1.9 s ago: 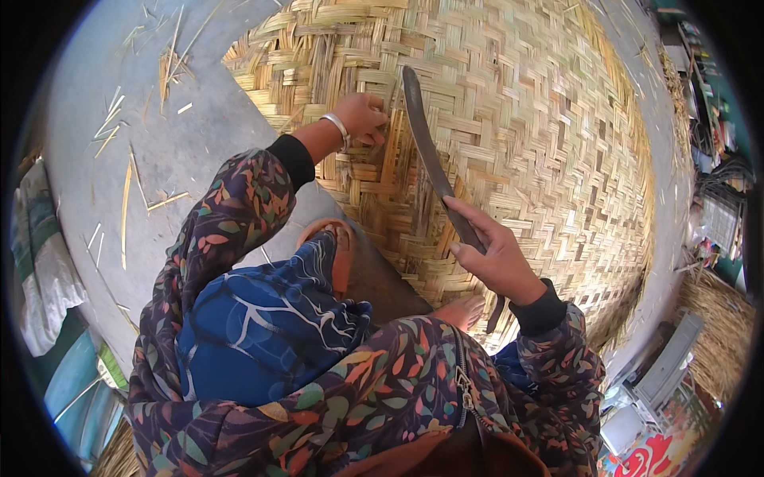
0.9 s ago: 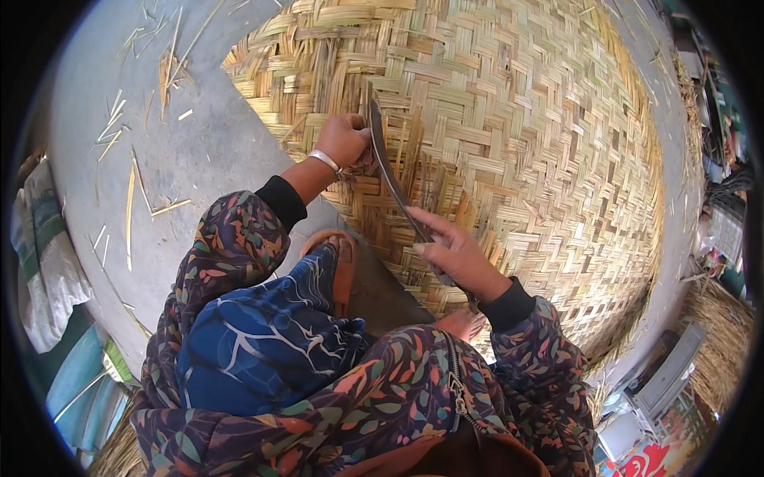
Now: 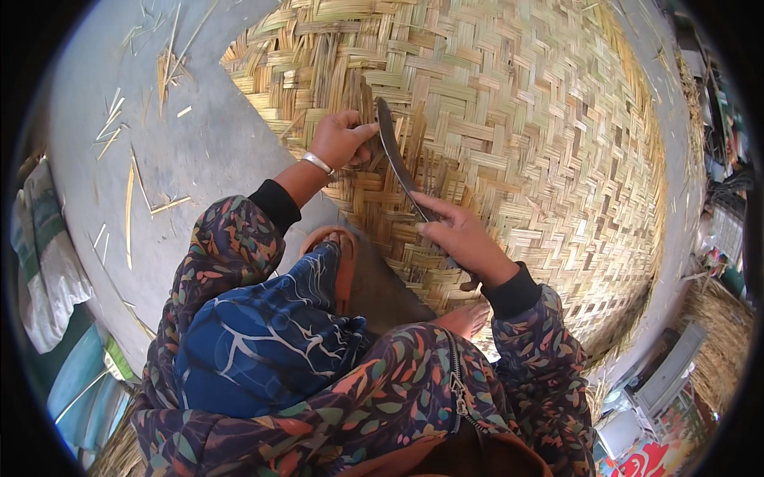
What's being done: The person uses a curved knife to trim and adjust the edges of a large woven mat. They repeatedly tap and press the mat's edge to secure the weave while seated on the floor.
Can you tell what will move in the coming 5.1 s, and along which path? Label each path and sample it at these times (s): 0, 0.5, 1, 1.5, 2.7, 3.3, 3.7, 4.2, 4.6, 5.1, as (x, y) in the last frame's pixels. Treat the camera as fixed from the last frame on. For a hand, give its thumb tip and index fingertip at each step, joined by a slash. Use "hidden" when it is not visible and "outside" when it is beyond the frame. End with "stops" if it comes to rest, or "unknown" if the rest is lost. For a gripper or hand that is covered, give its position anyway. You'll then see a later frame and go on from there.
curved metal knife: (403, 180) (400, 173) (394, 161) (390, 161) (395, 158) (413, 190) (476, 187) (425, 208) (413, 194) (404, 182)
left hand: (375, 126)/(366, 137) (377, 107)/(373, 124) (378, 122)/(368, 136) (377, 125)/(366, 135) (380, 143)/(343, 140) (385, 135)/(355, 136) (393, 126)/(382, 129) (388, 151)/(376, 157) (384, 146)/(376, 157) (392, 133)/(387, 147)
right hand: (423, 233)/(415, 205) (410, 224)/(412, 190) (389, 206)/(394, 168) (388, 207)/(394, 169) (392, 202)/(395, 166) (424, 255)/(425, 216) (492, 272)/(487, 219) (449, 272)/(441, 235) (428, 250)/(427, 218) (406, 230)/(412, 199)

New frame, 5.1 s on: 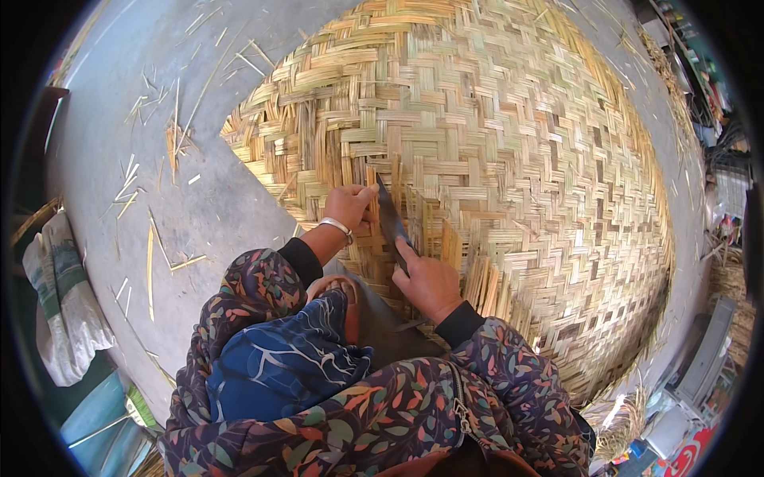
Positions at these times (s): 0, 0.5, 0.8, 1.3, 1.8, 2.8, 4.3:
curved metal knife: (393, 227) (396, 228) (395, 229) (393, 229) (411, 239) (418, 252) (405, 245)
left hand: (376, 184)/(375, 197) (378, 187)/(377, 200) (368, 197)/(368, 195) (376, 192)/(353, 197) (378, 198)/(357, 199) (386, 207)/(379, 212) (386, 199)/(383, 215)

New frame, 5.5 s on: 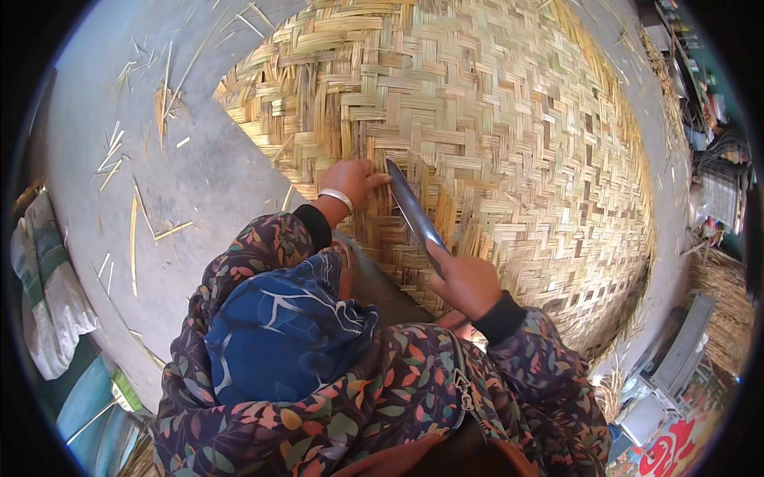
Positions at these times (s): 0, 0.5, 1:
curved metal knife: (417, 218) (362, 69) (351, 143)
left hand: (388, 179)/(365, 182) (382, 205)/(366, 206) (358, 177)/(364, 184)
right hand: (437, 278)/(433, 245) (376, 177)/(368, 123) (380, 187)/(377, 151)

